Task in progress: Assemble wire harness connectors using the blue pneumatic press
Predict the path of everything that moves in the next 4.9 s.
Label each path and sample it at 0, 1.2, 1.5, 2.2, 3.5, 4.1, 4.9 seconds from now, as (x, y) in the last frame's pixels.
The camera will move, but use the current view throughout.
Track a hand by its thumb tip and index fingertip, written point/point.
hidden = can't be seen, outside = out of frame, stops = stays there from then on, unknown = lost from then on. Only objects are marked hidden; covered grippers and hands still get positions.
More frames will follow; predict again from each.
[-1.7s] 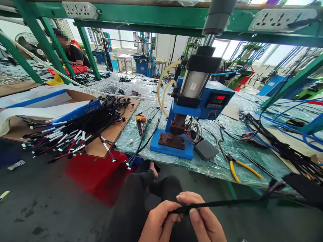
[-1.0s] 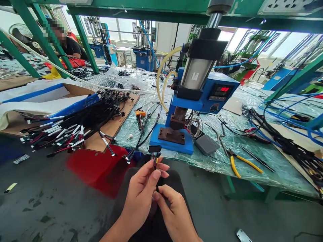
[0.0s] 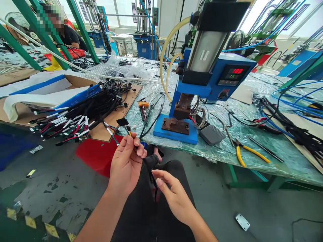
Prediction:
black sleeved wire harness with connector: (141, 153) (159, 170) (169, 169) (169, 162) (175, 158) (175, 158) (184, 147)
left hand: (133, 136)/(135, 134) (162, 154)/(167, 153) (173, 165)/(175, 170) (169, 159)/(169, 157) (175, 153)/(175, 154) (174, 148)/(173, 152) (186, 142)/(183, 147)
right hand: (157, 177)/(151, 171) (178, 163)/(174, 155) (179, 151)/(174, 134) (183, 146)/(173, 146) (178, 145)/(177, 153) (181, 152)/(181, 158) (187, 138)/(186, 144)

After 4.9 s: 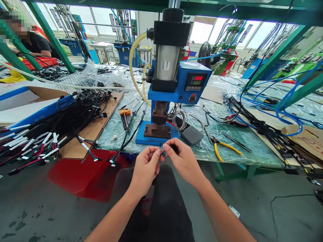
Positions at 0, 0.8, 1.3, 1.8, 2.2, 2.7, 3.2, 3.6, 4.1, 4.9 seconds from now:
black sleeved wire harness with connector: (161, 153) (158, 136) stops
left hand: (163, 147)/(161, 153) (162, 129)/(159, 133) (160, 130)/(159, 133) (162, 128)/(160, 133) stops
right hand: (164, 144)/(164, 149) (165, 136)/(158, 130) (165, 135)/(158, 128) stops

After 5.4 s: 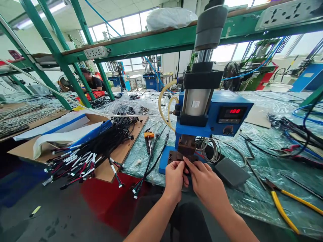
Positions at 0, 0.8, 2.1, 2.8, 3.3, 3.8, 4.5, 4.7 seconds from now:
right hand: (192, 171)/(184, 158) (191, 169)/(184, 158) (194, 180)/(189, 164) (233, 174)/(234, 163) (234, 175)/(233, 165) (234, 175)/(233, 166) (190, 174)/(183, 160) (191, 173)/(183, 160)

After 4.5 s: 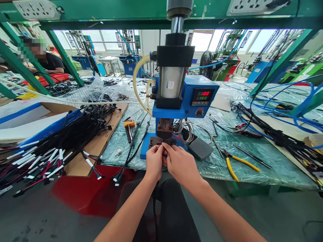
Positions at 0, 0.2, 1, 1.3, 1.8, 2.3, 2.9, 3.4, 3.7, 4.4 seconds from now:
black sleeved wire harness with connector: (164, 151) (165, 151) (166, 148) (166, 147) (166, 148) (166, 148) (166, 148) (166, 148) (166, 147) (167, 175)
left hand: (166, 144)/(165, 151) (166, 143)/(165, 151) (167, 143)/(165, 151) (166, 144)/(165, 151) (167, 143)/(165, 151) (167, 144)/(165, 151) (167, 144)/(165, 151) (167, 144)/(165, 151) (167, 143)/(166, 150) (165, 167)/(167, 174)
right hand: (170, 155)/(164, 143) (171, 154)/(164, 144) (188, 152)/(186, 141) (200, 150)/(201, 143) (199, 150)/(200, 143) (199, 150)/(200, 144) (199, 150)/(200, 144) (200, 151)/(200, 143) (200, 151)/(201, 143) (204, 153)/(203, 145)

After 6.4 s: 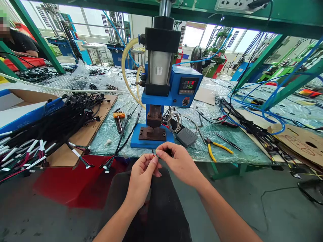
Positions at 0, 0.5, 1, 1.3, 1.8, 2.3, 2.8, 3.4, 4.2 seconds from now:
black sleeved wire harness with connector: (155, 159) (155, 141) (153, 139) stops
left hand: (158, 156)/(159, 160) (157, 139)/(155, 142) (155, 133)/(154, 135) stops
right hand: (158, 150)/(157, 155) (159, 137)/(158, 136) (161, 139)/(153, 132) (160, 138)/(153, 131) (159, 137)/(153, 131) (159, 137)/(153, 130) (181, 137)/(179, 129) (186, 138)/(186, 132) (186, 138)/(185, 132)

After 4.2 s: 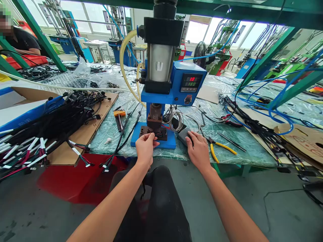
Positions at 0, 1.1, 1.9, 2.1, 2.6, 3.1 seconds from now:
black sleeved wire harness with connector: (154, 136) (155, 139) (153, 178) (151, 181) (154, 184) (140, 188)
left hand: (155, 131)/(154, 135) (157, 134)/(155, 137) (157, 178)/(156, 178) (155, 181)/(150, 171) (159, 187)/(160, 178) (138, 173)/(141, 171)
right hand: (187, 137)/(187, 131) (187, 138)/(187, 131) (156, 167)/(154, 171) (155, 168)/(154, 173) (156, 167)/(155, 174) (143, 198)/(136, 194)

